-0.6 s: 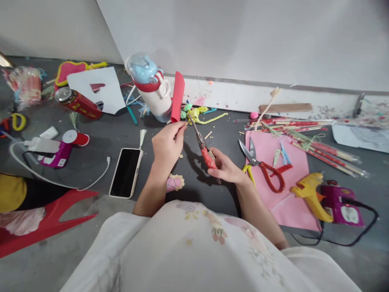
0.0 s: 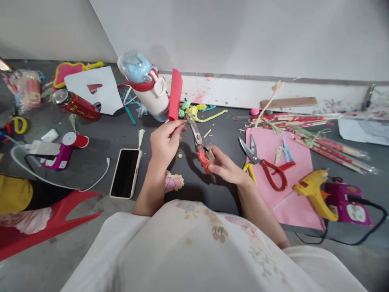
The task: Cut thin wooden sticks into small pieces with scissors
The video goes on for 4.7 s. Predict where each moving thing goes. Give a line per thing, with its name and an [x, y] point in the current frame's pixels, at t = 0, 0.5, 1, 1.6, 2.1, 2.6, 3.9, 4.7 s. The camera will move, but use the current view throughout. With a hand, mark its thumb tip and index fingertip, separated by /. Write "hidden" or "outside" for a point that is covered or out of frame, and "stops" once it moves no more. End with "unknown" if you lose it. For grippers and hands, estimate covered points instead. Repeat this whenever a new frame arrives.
red-handled cutting pliers: [201, 148] [200, 148] [200, 149] [200, 149] [201, 148] [201, 148] [213, 135] hidden
thin dark stick: [185, 122] [186, 120] [186, 121] [187, 123] [188, 123] [188, 123] [192, 132] hidden
left hand: [182, 126]/[185, 122] [181, 125]/[184, 121] [184, 127]/[185, 122] [185, 129]/[187, 124] [185, 128]/[187, 124] [185, 128]/[187, 124] [224, 151]/[218, 149] [187, 126]/[190, 117]
right hand: [206, 167]/[204, 156] [205, 169]/[203, 157] [205, 171]/[203, 158] [205, 171]/[203, 158] [205, 171]/[203, 158] [206, 171]/[203, 159] [208, 155]/[212, 151] unknown

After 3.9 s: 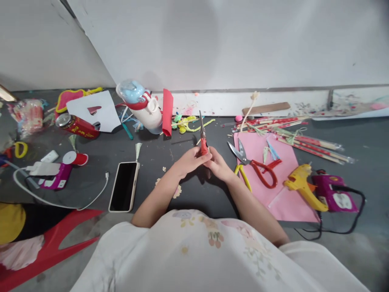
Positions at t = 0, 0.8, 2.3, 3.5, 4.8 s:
thin dark stick: [184, 141] hidden hidden [192, 137] [177, 133]
left hand: [213, 155]/[209, 154] [179, 136]/[181, 129] [186, 139]/[184, 142] [190, 142]/[191, 141] [178, 132]/[180, 138]

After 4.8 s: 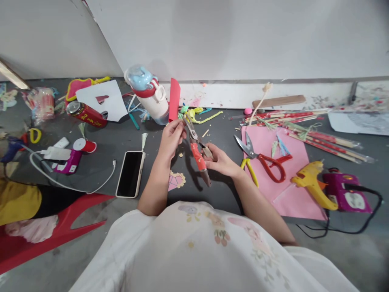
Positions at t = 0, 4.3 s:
left hand: [185, 121]/[187, 128] [188, 130]/[187, 136]

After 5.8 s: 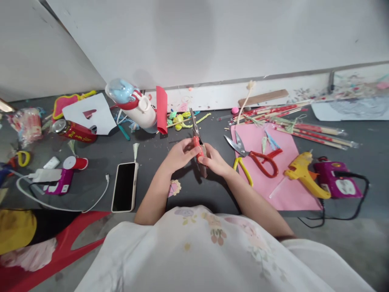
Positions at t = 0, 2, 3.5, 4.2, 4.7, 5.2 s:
red-handled cutting pliers: [197, 140] [194, 139] [189, 147] [198, 139] [198, 140] [194, 144]
thin dark stick: hidden [178, 127] hidden [178, 143] [177, 145] [177, 132]
left hand: [201, 147]/[200, 144] [177, 134]/[176, 126] [174, 136]/[174, 131] [208, 155]/[207, 143] [209, 155]/[207, 143] [175, 135]/[175, 128]

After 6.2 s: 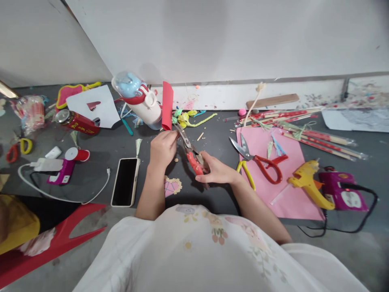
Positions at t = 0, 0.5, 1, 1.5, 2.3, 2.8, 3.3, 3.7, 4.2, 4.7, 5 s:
red-handled cutting pliers: [190, 152] [193, 146] [203, 138] [203, 139] [196, 142] [190, 149] stops
left hand: [176, 137]/[180, 135] [179, 134]/[179, 128] [213, 148]/[212, 146] [215, 150]/[212, 143] [187, 136]/[182, 125] [175, 134]/[179, 130] [177, 135]/[180, 132] stops
right hand: [194, 179]/[199, 165] [195, 170]/[201, 162] unknown

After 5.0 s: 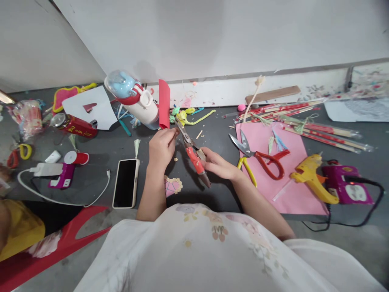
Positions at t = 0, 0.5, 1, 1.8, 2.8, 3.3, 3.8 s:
red-handled cutting pliers: [190, 147] [191, 146] [198, 138] [198, 138] [198, 139] [193, 142] [196, 145]
thin dark stick: [178, 132] [179, 132] [179, 136] [180, 141] [179, 141] [180, 135] [181, 129]
left hand: [176, 135]/[180, 132] [177, 136]/[181, 132] [205, 148]/[202, 140] [210, 150]/[209, 144] [211, 149]/[209, 145] [178, 132]/[180, 123] [176, 133]/[181, 131]
right hand: [199, 164]/[197, 159] [196, 172]/[199, 161] unknown

